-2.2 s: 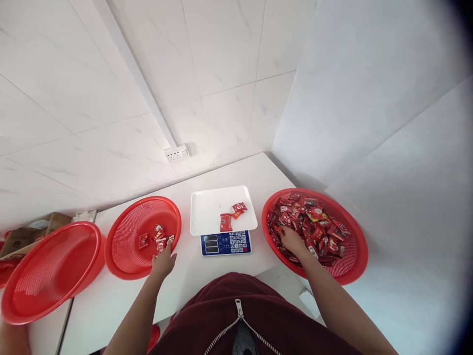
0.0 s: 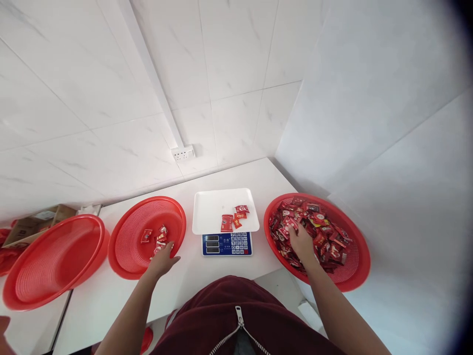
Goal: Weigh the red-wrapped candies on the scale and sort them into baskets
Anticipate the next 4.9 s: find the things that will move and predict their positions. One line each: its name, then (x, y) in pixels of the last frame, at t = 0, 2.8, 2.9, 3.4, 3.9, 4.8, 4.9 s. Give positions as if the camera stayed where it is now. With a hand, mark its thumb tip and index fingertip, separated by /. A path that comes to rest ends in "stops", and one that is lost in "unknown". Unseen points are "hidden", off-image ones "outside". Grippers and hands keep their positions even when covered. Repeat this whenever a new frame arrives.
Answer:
red plastic basket: (147, 237) hidden (133, 219) (119, 220) (84, 244) (78, 252) (78, 252)
red candy with white lettering: (242, 209) (242, 209) (242, 209) (242, 209) (242, 209) (240, 211) (223, 227)
red and white candy packet: (290, 225) (229, 208) stops
right hand: (290, 226)/(290, 223) (274, 225)/(269, 222) (272, 225)/(268, 222) (272, 227)/(267, 224) (265, 226)/(260, 223) (242, 215)/(239, 212) (230, 225)/(226, 220)

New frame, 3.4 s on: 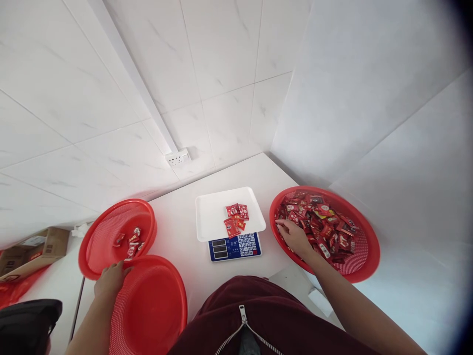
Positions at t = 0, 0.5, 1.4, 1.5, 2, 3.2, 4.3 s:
red plastic basket: (117, 239) (81, 270) (76, 282) stops
square red candy packet: (230, 227) (230, 227) (230, 227) (230, 227) (231, 229) (184, 257) (184, 257)
red candy with white lettering: (243, 211) (243, 211) (244, 213) (230, 232) (176, 242) (189, 240) hidden
small orange-red candy: (242, 218) (242, 218) (242, 218) (242, 218) (242, 218) (242, 218) (192, 242)
small orange-red candy: (240, 224) (240, 224) (240, 224) hidden hidden (225, 238) hidden
left hand: (130, 264)/(125, 267) (127, 261)/(118, 270) (222, 237)/(219, 229) (233, 234)/(232, 229) (185, 243)/(179, 239) (226, 242)/(223, 239) (191, 237)/(184, 236)
right hand: (280, 225)/(274, 222) (272, 225)/(266, 223) (247, 217)/(244, 214) (237, 229)/(233, 224) (236, 238)/(230, 232) (229, 238)/(227, 239) (233, 220)/(228, 212)

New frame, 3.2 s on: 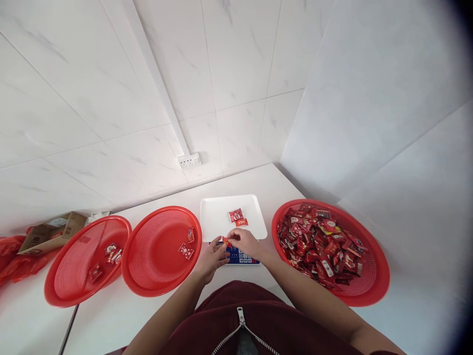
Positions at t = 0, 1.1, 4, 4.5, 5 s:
small orange-red candy: (241, 223) (193, 238) hidden hidden hidden
red and white candy packet: (236, 215) (233, 216) (181, 221) stops
red candy with white label: hidden hidden (254, 224) (228, 215) (228, 215)
left hand: (226, 243)/(223, 240) (193, 234)/(187, 232) (197, 259)/(195, 245) stops
right hand: (229, 240)/(227, 240) (235, 223)/(230, 216) (252, 209)/(255, 205) (282, 220)/(287, 208) (290, 239)/(282, 223)

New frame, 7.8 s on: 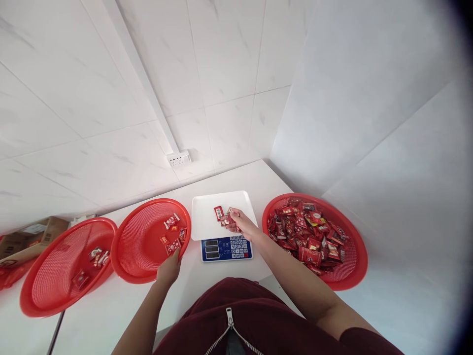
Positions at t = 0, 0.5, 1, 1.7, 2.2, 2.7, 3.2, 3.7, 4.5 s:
red candy with white dots: (234, 214) (247, 217) stops
right hand: (228, 212)/(228, 210) (245, 218)/(247, 206) (282, 222)/(280, 212) (285, 234)/(286, 220) (301, 223)/(303, 212) (288, 220)/(291, 219) (288, 213)/(294, 206) (287, 218)/(287, 210) (287, 229)/(286, 231)

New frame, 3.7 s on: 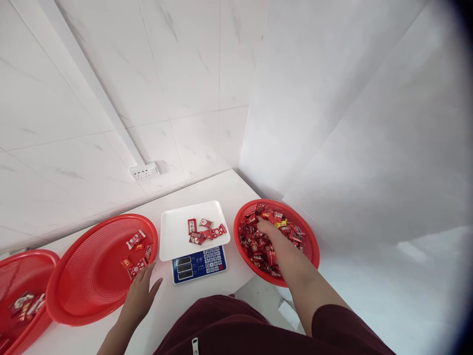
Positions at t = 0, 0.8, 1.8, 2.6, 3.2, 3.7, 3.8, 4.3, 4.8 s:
red plastic basket: (102, 268) (102, 268) (102, 268) (102, 268) (105, 269) (103, 311) (99, 338) outside (98, 291)
left hand: (158, 277)/(154, 264) (161, 276)/(157, 262) (162, 285)/(162, 270) (151, 288)/(149, 270) (153, 275)/(149, 261) (134, 332)/(133, 316) (115, 342)/(114, 340) (139, 294)/(132, 284) (134, 308)/(145, 275)
right hand: (256, 224)/(256, 217) (256, 235)/(256, 237) (219, 228)/(216, 222) (202, 238)/(202, 226) (240, 259)/(240, 240) stops

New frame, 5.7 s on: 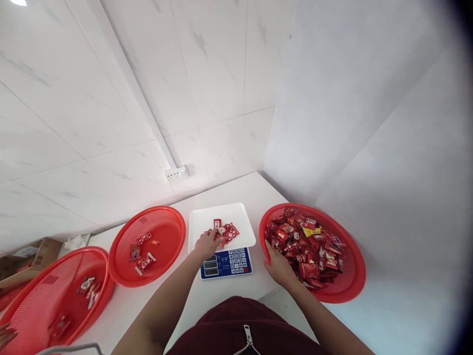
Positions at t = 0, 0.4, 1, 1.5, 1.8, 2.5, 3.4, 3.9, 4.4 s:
left hand: (222, 237)/(215, 229) (233, 246)/(230, 225) (233, 242)/(233, 228) (223, 247)/(224, 228) (234, 250)/(234, 225) (227, 250)/(227, 231) (219, 269)/(218, 255) (218, 271)/(217, 256) (215, 274)/(215, 259)
right hand: (267, 261)/(266, 241) (267, 260)/(266, 241) (267, 261)/(266, 240) (266, 260)/(266, 241) (266, 260)/(266, 240) (266, 261)/(266, 241) (286, 255)/(275, 243) (304, 243)/(300, 237) (302, 242)/(299, 235)

